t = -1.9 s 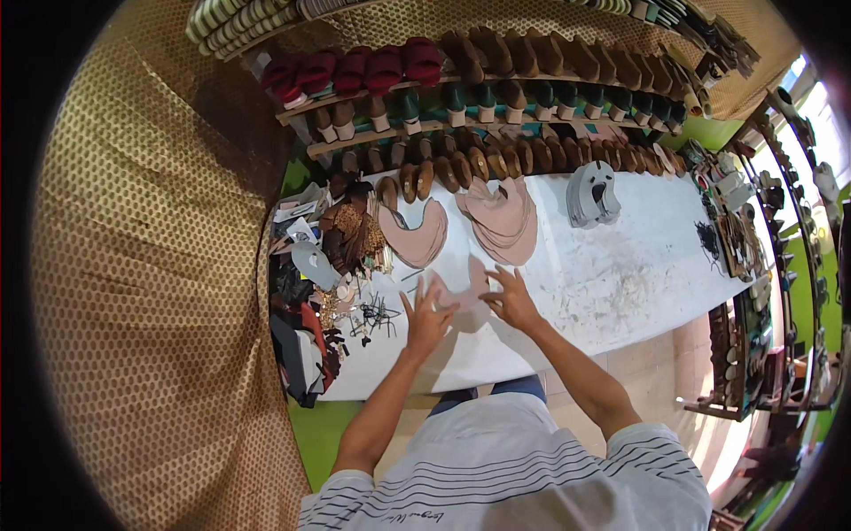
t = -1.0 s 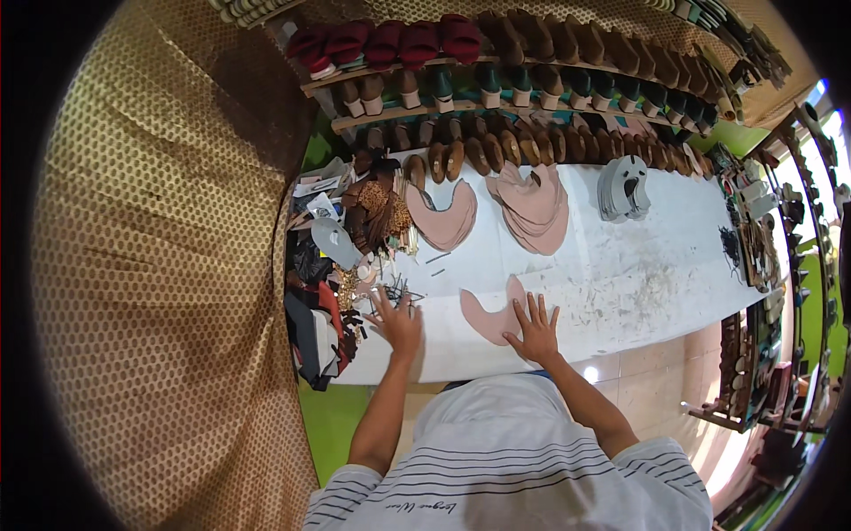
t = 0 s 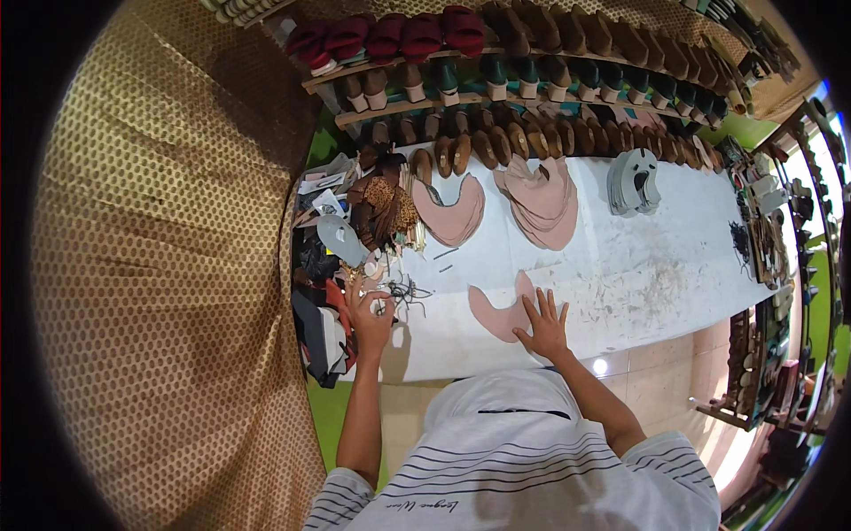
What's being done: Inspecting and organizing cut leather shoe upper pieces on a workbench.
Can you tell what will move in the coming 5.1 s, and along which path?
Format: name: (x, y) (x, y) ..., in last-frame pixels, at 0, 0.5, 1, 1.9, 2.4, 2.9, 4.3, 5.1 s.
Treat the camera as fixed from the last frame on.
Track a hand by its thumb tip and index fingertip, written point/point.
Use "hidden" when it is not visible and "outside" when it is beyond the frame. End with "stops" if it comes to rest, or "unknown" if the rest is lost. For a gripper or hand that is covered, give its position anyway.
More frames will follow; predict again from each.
thin black strip: (387, 300) (447, 305) (477, 297) (502, 332) (494, 330) (480, 321) (477, 290) (489, 296)
left hand: (389, 301)/(386, 298) (436, 308)/(435, 304) (474, 309)/(474, 296) (480, 329)/(478, 322) (470, 332)/(471, 327) (474, 320)/(472, 315) (470, 311)/(474, 289) (474, 311)/(475, 290)
right hand: (515, 330)/(525, 296) (455, 314)/(450, 295) (483, 307)/(481, 298) (529, 338)/(529, 336) (510, 333)/(510, 326) (482, 326)/(486, 323) unknown

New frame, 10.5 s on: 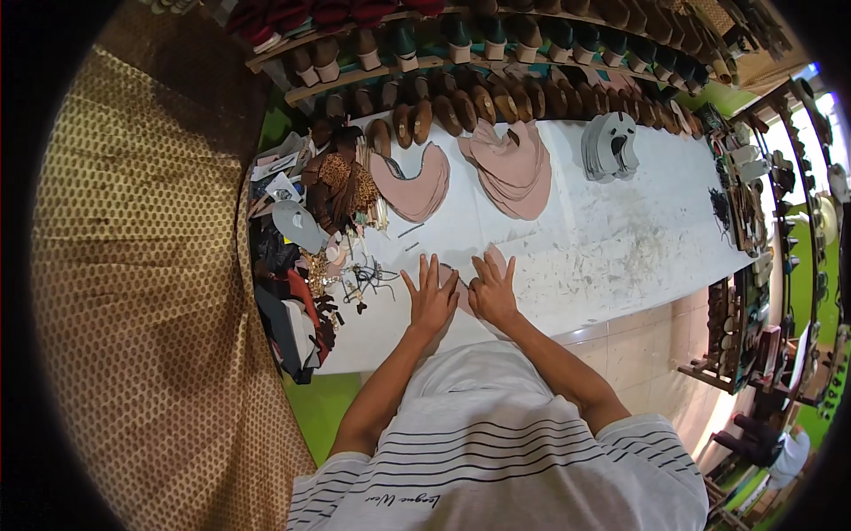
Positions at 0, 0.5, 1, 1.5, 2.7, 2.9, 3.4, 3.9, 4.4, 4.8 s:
left hand: (456, 293)/(456, 272) (457, 298)/(463, 283) (458, 298)/(463, 282) (455, 297)/(463, 283) (457, 308)/(468, 289) (457, 307)/(469, 288) (461, 305)/(468, 288) (471, 303)/(476, 284) unknown
right hand: (471, 291)/(476, 287) (471, 291)/(476, 288) (472, 289)/(477, 286) (476, 285)/(480, 283) (487, 292)/(488, 291) (489, 290)/(490, 289) (488, 286)/(490, 282) stops

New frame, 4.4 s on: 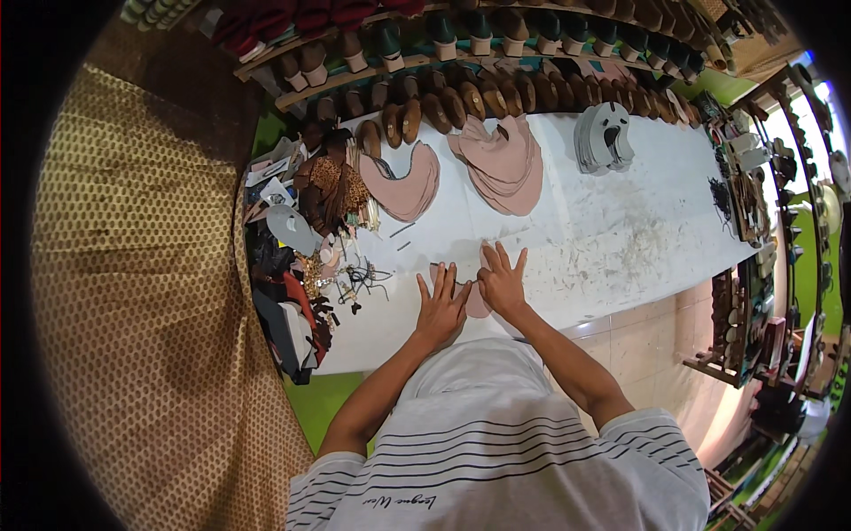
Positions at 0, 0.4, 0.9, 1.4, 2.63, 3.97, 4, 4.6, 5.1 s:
thin black strip: (475, 281) (474, 281) (485, 279) (485, 278) (484, 268) (482, 262) stops
right hand: (482, 281)/(484, 280) (481, 279)/(483, 278) (497, 308)/(501, 300) (509, 289)/(510, 288) (501, 248)/(501, 248) (489, 243)/(489, 242) stops

